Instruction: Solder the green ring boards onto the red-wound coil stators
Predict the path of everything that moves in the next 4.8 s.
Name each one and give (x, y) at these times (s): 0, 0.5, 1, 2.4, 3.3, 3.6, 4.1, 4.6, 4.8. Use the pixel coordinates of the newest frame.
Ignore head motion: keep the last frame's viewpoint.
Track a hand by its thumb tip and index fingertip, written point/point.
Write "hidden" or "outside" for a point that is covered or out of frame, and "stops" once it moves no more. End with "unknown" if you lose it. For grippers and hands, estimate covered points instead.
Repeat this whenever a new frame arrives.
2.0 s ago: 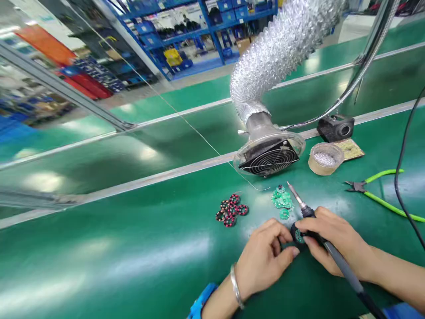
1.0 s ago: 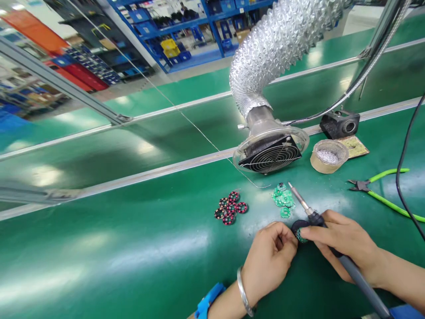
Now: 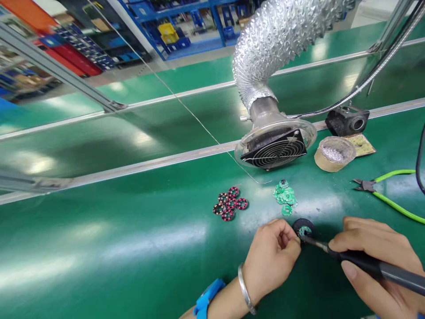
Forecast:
soldering iron: (369, 264) (370, 265) (358, 246) (332, 245) (331, 239) (338, 238) (340, 240) (333, 253) (341, 254)
black round fixture disc: (303, 230) (304, 231) (304, 231) (303, 230) (304, 234) (306, 235) (313, 236) (305, 233) (306, 233)
coil stator with green ring board fitted: (305, 233) (305, 233) (306, 234) (311, 241) (272, 244) stops
red-wound coil stator: hidden hidden hidden hidden hidden (252, 208) (306, 231) (307, 230) (308, 229)
left hand: (294, 244)/(296, 250) (295, 241)/(296, 248) (295, 241)/(297, 247) (301, 244)/(308, 246) (240, 228)/(250, 211) (251, 213)/(260, 205) (305, 236)/(308, 231) (290, 241)/(306, 236) (294, 240)/(307, 238)
right hand: (347, 259)/(334, 258) (352, 257)/(338, 258) (333, 238)/(317, 222) (315, 239)/(300, 235) (316, 236)/(304, 230) (322, 228)/(307, 224) (327, 230)/(310, 222) (321, 242)/(305, 243) (324, 248)/(316, 253)

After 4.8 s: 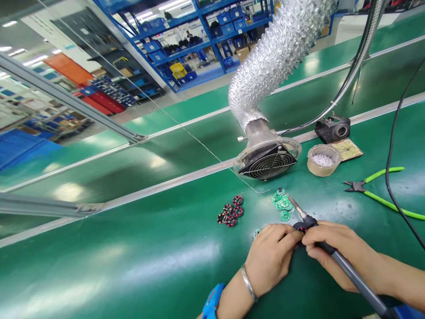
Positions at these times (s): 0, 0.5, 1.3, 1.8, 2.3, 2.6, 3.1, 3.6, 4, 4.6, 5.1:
soldering iron: (330, 250) (324, 242) (325, 234) (333, 243) (339, 247) (337, 231) (324, 243) (321, 245) (325, 249) (347, 253) (345, 275)
green ring board: hidden hidden hidden (296, 225) (300, 227) (308, 225) (303, 237) stops
left hand: (292, 242)/(304, 240) (281, 226)/(290, 230) (283, 223)/(286, 216) (291, 223)/(296, 230) (296, 231)/(299, 243) (301, 251)/(313, 240) (281, 241)/(289, 233) (294, 235)/(299, 240) (294, 236)/(297, 240) stops
right hand: (316, 246)/(307, 250) (312, 239)/(298, 234) (313, 240)/(301, 228) (309, 232)/(303, 229) (311, 233)/(305, 228) (318, 226)/(306, 218) (312, 239)/(296, 236) (311, 240)/(290, 230) (314, 245)/(295, 237) (334, 250)/(312, 230) (333, 264)/(317, 263)

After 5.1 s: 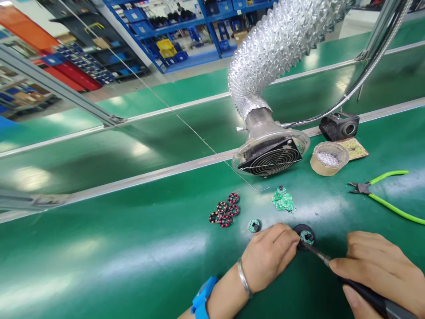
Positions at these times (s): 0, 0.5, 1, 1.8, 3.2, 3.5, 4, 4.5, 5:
soldering iron: (364, 292) (363, 293) (335, 253) (329, 257) (365, 279) (365, 279) (374, 255) (334, 252) (338, 259)
left hand: (295, 243)/(300, 242) (296, 242)/(300, 241) (295, 243)/(300, 240) (296, 244)/(296, 246) (294, 243)/(297, 248) (294, 243)/(297, 249) (295, 245)/(297, 247) (307, 253)/(308, 237) (302, 246)/(301, 250)
right hand: (347, 277)/(330, 277) (351, 280)/(333, 280) (319, 240)/(301, 232) (315, 242)/(297, 238) (351, 268)/(334, 274) (349, 266)/(332, 271) (353, 247)/(337, 231) (313, 241)/(302, 236) (316, 245)/(304, 244)

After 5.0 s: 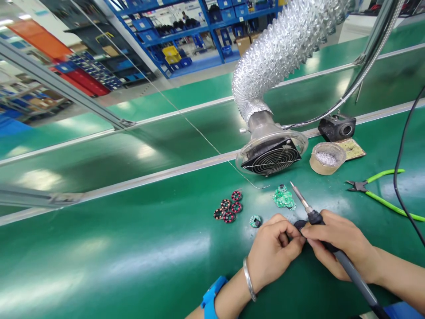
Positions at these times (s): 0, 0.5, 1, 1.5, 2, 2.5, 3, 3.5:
soldering iron: (334, 250) (330, 253) (328, 253) (362, 260) (359, 264) (361, 250) (327, 248) (335, 243)
left hand: (301, 240)/(300, 244) (295, 241)/(297, 246) (292, 241)/(297, 246) (292, 243)/(296, 246) (293, 244)/(297, 247) (292, 244)/(296, 248) (295, 241)/(297, 244) (302, 241)/(303, 234)
right hand: (314, 238)/(303, 236) (315, 242)/(299, 240) (317, 246)/(299, 243) (344, 260)/(330, 256) (341, 264)/(327, 262) (347, 249)/(328, 235) (314, 239)/(300, 234) (315, 238)/(303, 229)

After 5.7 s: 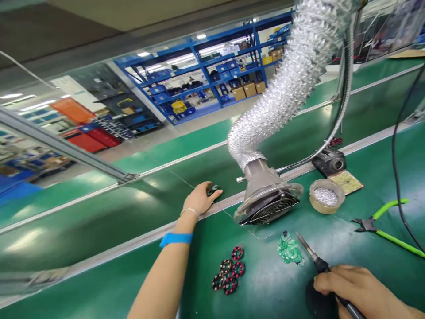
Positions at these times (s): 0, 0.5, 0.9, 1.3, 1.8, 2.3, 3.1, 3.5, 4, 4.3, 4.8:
soldering iron: hidden (350, 302) (349, 302) (354, 299) (360, 301) outside (362, 287) (359, 280) (367, 289) (363, 300) (348, 309)
coil stator with green ring board fitted: (210, 192) (89, 294) stops
green ring board: (215, 188) (97, 289) stops
green ring board: hidden hidden hidden hidden (284, 251) (320, 297) (334, 269) (333, 267) (335, 270) (327, 268) (330, 269)
red-wound coil stator: hidden hidden hidden hidden hidden hidden (282, 290) (300, 301) (319, 297) (321, 299) (323, 299)
left hand: (221, 189)/(214, 186) (252, 264)/(252, 242) (277, 281)/(277, 260) (293, 266)/(296, 258) (281, 263)/(284, 243) (310, 285)/(303, 271) (296, 308)/(280, 271) (303, 309)/(303, 291) (326, 315)/(319, 290) (309, 300)/(313, 297) (320, 305)/(312, 318)

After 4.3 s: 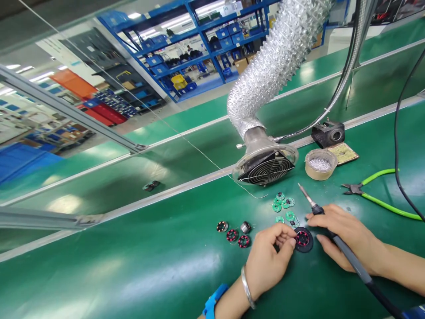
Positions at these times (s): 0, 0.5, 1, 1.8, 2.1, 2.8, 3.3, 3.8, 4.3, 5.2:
soldering iron: (335, 238) (322, 244) (335, 225) (319, 251) (321, 245) (324, 255) (347, 262) (348, 274) (349, 272) (324, 250)
green ring board: (309, 218) (312, 219) (315, 219) (296, 237) (301, 240) (299, 235) (302, 238) (302, 237) (302, 237) hidden
left hand: (292, 240)/(296, 238) (301, 243)/(293, 252) (292, 250)/(308, 244) (291, 245)/(294, 248) (294, 244)/(298, 249) (294, 242)/(296, 247) (292, 242)/(295, 247) (293, 243)/(296, 247) (293, 243)/(296, 248) (293, 248)/(302, 247)
right hand: (323, 234)/(308, 226) (308, 241)/(299, 241) (326, 223)/(314, 220) (303, 243)/(294, 246) (306, 241)/(295, 239) (310, 244)/(297, 246) (334, 259)/(312, 243) (337, 267)/(318, 264) (336, 263)/(319, 261) (309, 237)/(290, 233)

